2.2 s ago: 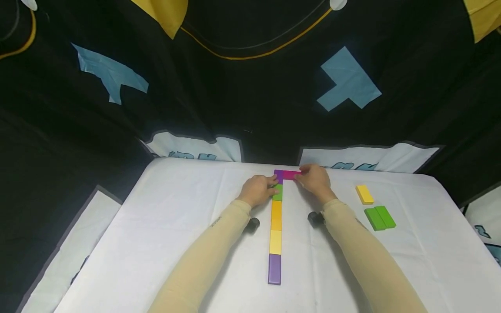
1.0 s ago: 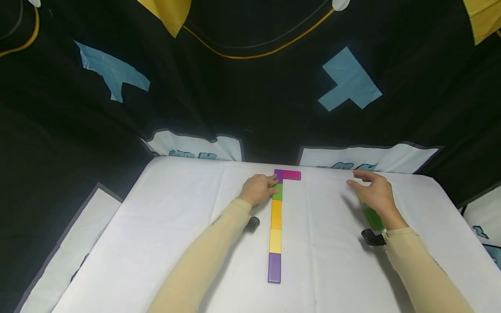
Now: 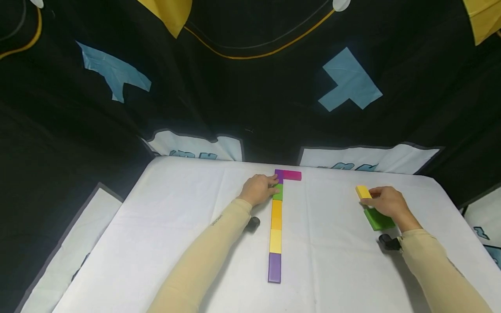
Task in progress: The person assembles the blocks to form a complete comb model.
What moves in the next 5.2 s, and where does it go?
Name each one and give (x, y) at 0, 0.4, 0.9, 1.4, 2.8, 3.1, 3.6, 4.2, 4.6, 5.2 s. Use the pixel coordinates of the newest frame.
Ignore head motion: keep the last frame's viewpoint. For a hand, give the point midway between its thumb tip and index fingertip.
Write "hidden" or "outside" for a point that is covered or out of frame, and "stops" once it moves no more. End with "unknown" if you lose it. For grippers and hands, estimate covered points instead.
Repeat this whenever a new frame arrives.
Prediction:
yellow rectangular block: (364, 193) (361, 194) (361, 193) (358, 192) (324, 187) (317, 186) (305, 185) (297, 185) stops
right hand: (360, 196) (358, 195) (356, 197) (352, 196) (318, 187) (311, 186) (300, 186) (291, 191) (293, 186) (295, 186)

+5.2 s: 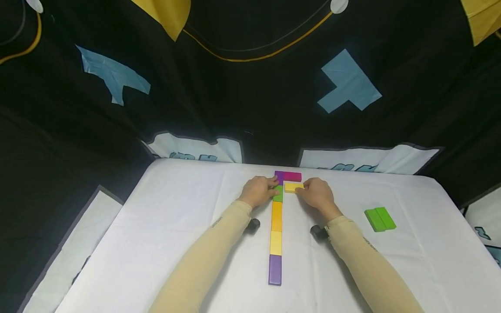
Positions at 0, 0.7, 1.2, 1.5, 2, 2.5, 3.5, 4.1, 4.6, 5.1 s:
green rectangular block: (375, 220) (375, 220) (375, 220) (375, 220) (375, 220) (375, 220) (369, 221) (366, 221) (362, 221) (358, 217)
right hand: (295, 187) (294, 188) (295, 186) (305, 185) (323, 193) (349, 207) (367, 222) (360, 217) (354, 221) (351, 216)

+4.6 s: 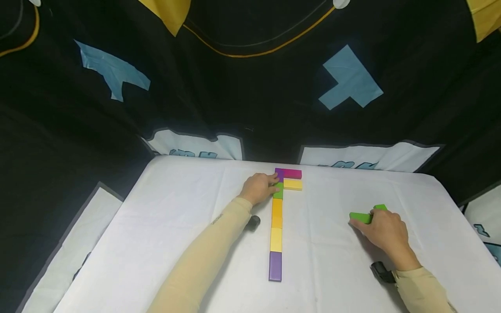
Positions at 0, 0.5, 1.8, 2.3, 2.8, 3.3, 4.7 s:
green rectangular block: (362, 218) (359, 215) (325, 203) (314, 202) (304, 200) (298, 199) (293, 199)
right hand: (355, 219) (352, 213) (319, 203) (308, 202) (298, 201) (291, 203) (296, 198)

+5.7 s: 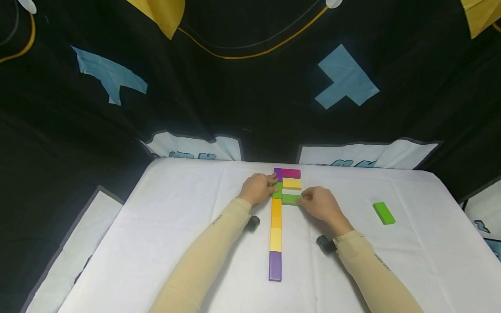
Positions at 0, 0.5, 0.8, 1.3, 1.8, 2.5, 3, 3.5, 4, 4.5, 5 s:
green rectangular block: (384, 213) (384, 213) (384, 213) (384, 213) (384, 213) (383, 213) (385, 212) (381, 210) (378, 209) (369, 209) (356, 211)
right hand: (294, 197) (314, 192) (334, 191) (359, 198) (375, 205) (380, 213) (383, 212) (375, 210) (372, 208) (362, 207) (349, 209)

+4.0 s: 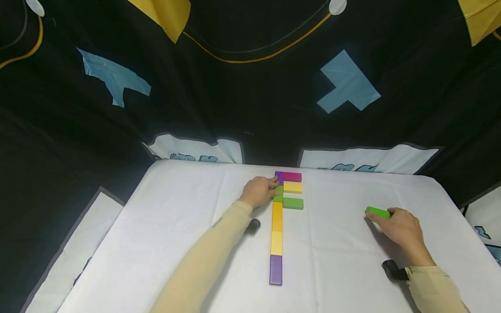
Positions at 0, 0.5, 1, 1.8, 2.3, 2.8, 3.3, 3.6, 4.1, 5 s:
green rectangular block: (379, 213) (370, 213) (357, 215) (334, 216) (320, 217) (306, 217) (300, 218) (300, 218) (300, 220) (295, 220)
right hand: (373, 212) (363, 210) (350, 212) (325, 215) (312, 217) (299, 217) (292, 222) (293, 220) (299, 216) (294, 218)

